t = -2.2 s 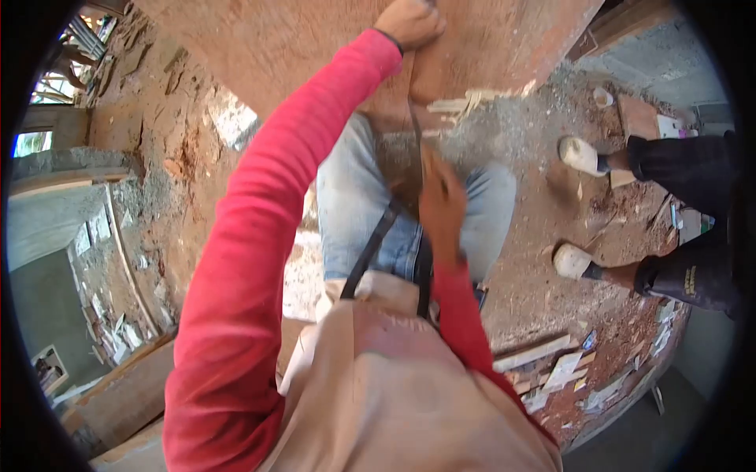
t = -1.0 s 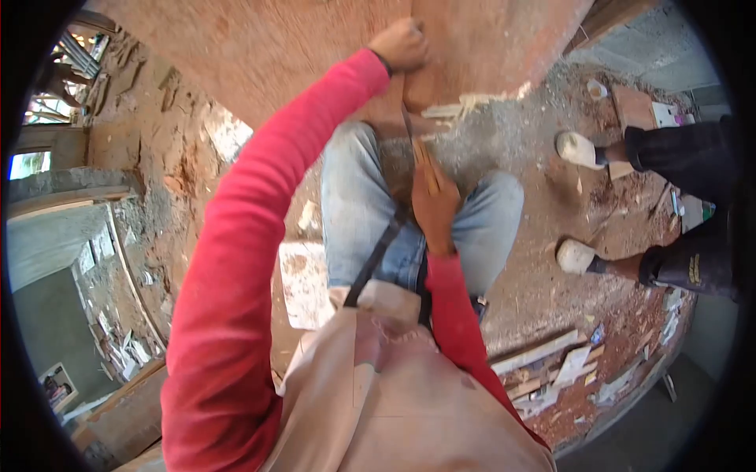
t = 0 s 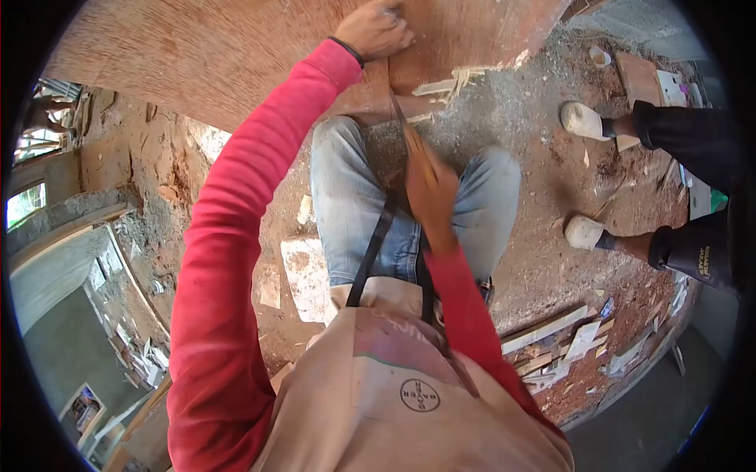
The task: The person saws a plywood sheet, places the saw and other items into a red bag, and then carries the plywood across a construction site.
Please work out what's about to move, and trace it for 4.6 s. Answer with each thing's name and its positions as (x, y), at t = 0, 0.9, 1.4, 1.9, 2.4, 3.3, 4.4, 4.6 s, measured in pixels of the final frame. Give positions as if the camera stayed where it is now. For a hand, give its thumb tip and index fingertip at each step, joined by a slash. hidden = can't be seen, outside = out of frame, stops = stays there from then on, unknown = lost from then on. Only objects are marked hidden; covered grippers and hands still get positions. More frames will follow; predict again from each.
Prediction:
large plywood sheet: (224, 53) (227, 58) (230, 51) (227, 52) (228, 39) (223, 6) (240, 57) (239, 43)
hand saw with wooden handle: (408, 132) (395, 97) (404, 126) (417, 163) (409, 129) (402, 110) (407, 144) (414, 142)
left hand: (407, 44)/(386, 41) (409, 33)/(389, 32) (407, 33)/(387, 29) (406, 34)/(383, 33) (403, 31)/(373, 26) (412, 25)/(379, 22) (395, 65)/(391, 65) (396, 64)/(401, 59)
right hand: (415, 152)/(418, 134) (404, 125)/(407, 110) (409, 149)/(414, 131) (417, 174)/(420, 156) (410, 145)/(416, 130) (402, 124)/(411, 112) (413, 169)/(417, 149) (418, 166)/(419, 147)

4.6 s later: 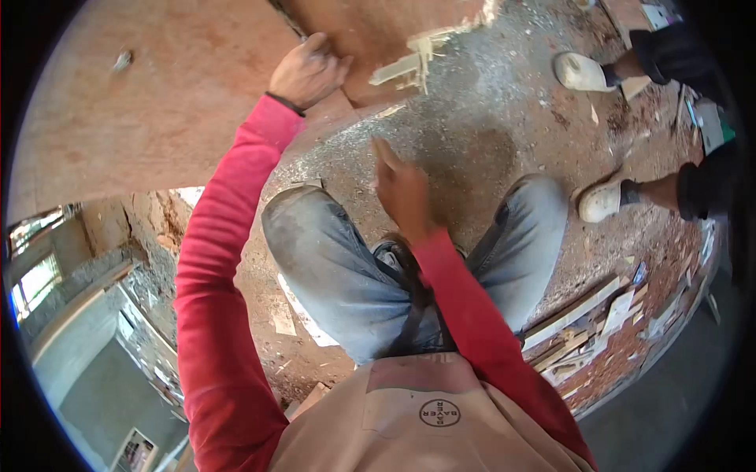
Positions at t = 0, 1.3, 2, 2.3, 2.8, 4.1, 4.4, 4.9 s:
large plywood sheet: (154, 100) (185, 90) (189, 128) (191, 110) (201, 116) (192, 116) (235, 109) (233, 96)
hand saw with wooden handle: (379, 146) (409, 125) (426, 202) (385, 126) (393, 135) (417, 176) (398, 130) (431, 192)
left hand: (335, 59)/(341, 52) (361, 51)/(354, 49) (363, 77)/(359, 67) (361, 75)/(352, 73) (354, 50)/(338, 54) (361, 66)/(350, 69) (392, 79)/(375, 79) (380, 68)/(367, 63)
right hand: (390, 174)/(387, 151) (429, 140)/(423, 122) (431, 222)/(437, 200) (390, 154)/(395, 130) (405, 177)/(410, 156) (425, 201)/(431, 179) (401, 160)/(409, 134) (435, 220)/(443, 196)

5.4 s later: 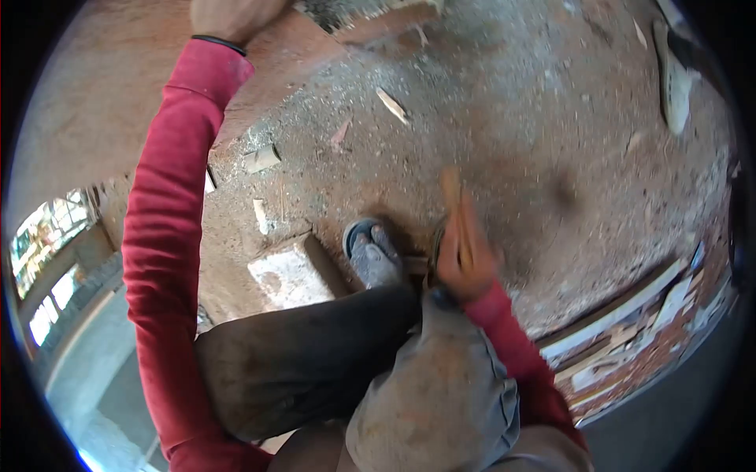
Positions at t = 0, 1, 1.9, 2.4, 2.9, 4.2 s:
large plywood sheet: (112, 94) outside (79, 80) (111, 59) (133, 72) (142, 21)
hand saw with wooden handle: (451, 183) (561, 80) (358, 72) (360, 9) (380, 24) (411, 102)
left hand: outside outside outside outside outside (373, 4)/(335, 17)
right hand: (452, 205)/(464, 174) (619, 237)/(626, 191) (374, 117)/(381, 77) (380, 43)/(382, 4) (415, 78)/(413, 47) (427, 151)/(435, 114)

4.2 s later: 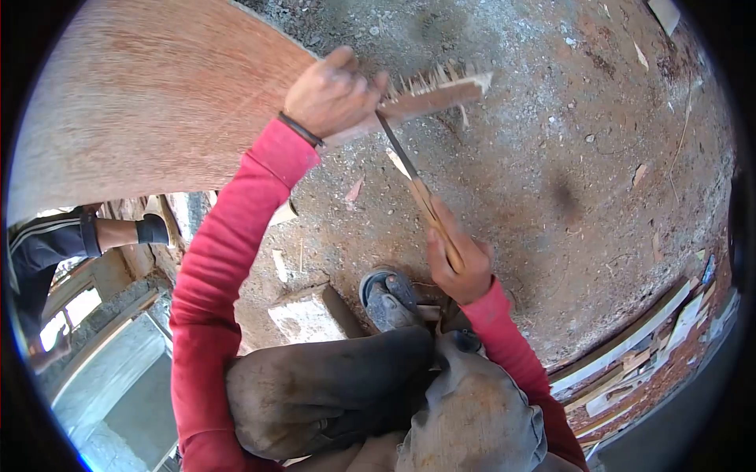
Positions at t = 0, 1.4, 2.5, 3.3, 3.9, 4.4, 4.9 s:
large plywood sheet: (148, 100) (94, 139) (135, 109) (128, 101) (123, 112) (111, 111) (79, 149)
hand saw with wooden handle: (417, 184) (411, 172) (441, 198) (410, 150) (417, 155) (466, 228) (521, 85)
left hand: (376, 76)/(340, 92) (347, 22)/(307, 46) (342, 19)/(314, 40) (341, 8)/(306, 37) (337, 10)/(308, 32) (321, 7)/(303, 26) (338, 48)/(312, 59)
right hand: (434, 231)/(440, 197) (436, 226)/(449, 192) (448, 233)/(457, 211) (434, 217)/(440, 195) (436, 215)/(446, 189) (483, 269)/(489, 252) (499, 167)/(504, 132)

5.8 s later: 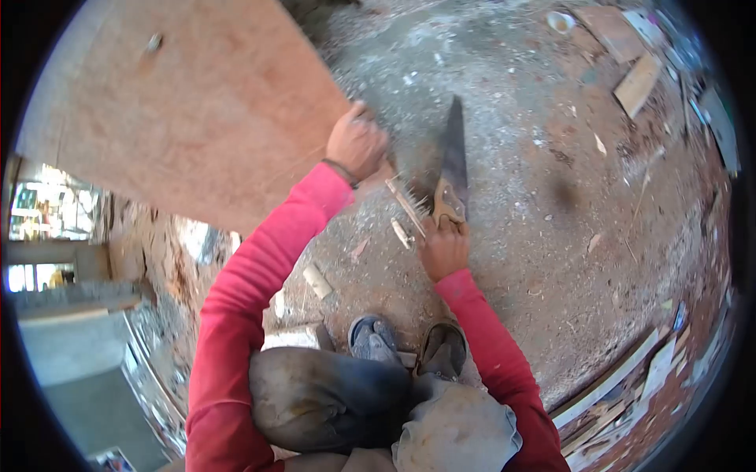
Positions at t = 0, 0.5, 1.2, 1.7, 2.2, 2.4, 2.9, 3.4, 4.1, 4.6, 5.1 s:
large plywood sheet: (183, 106) (163, 126) hidden hidden hidden hidden hidden hidden hidden hidden hidden
hand saw with wooden handle: (452, 171) (614, 236) hidden hidden hidden hidden hidden hidden hidden hidden hidden
narrow splintered plywood strip: (408, 208) (545, 229) stops
left hand: (374, 148)/(365, 141) (390, 129)/(385, 116) unknown
right hand: (416, 239)/(421, 228) (581, 267)/(602, 245) unknown

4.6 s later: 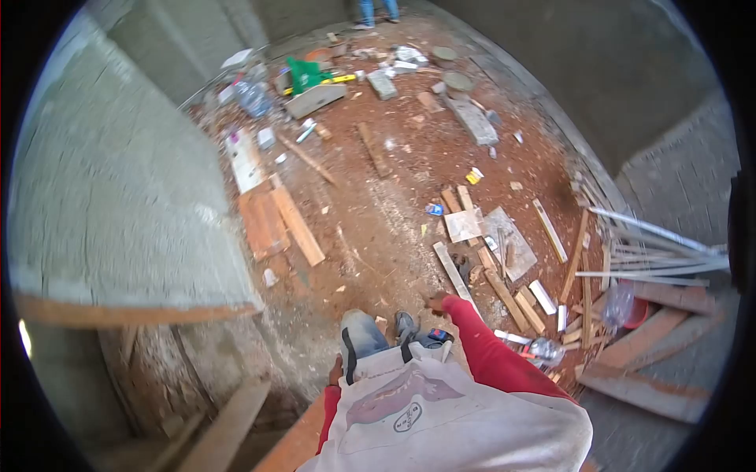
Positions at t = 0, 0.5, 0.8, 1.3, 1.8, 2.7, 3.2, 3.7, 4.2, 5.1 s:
hand saw with wooden handle: hidden hidden hidden hidden hidden (302, 55) (304, 56) (307, 57) (282, 84) (279, 102)
left hand: (337, 355)/(344, 356) (300, 270)/(297, 269) (279, 166)/(282, 173) (272, 149)/(270, 153) (282, 100)/(283, 105) (227, 133)/(230, 138) (279, 77)/(281, 80) (273, 66)/(276, 76) (280, 85)/(284, 84) (275, 105)/(278, 103)
right hand: (420, 302)/(429, 308) (433, 271)/(431, 280) (407, 235)/(410, 243) (386, 145)/(390, 152) (389, 144)/(391, 149) (299, 56)/(301, 53) (305, 60)/(306, 60) (313, 51)/(315, 54) (293, 70)/(292, 68) (302, 59)/(303, 63)

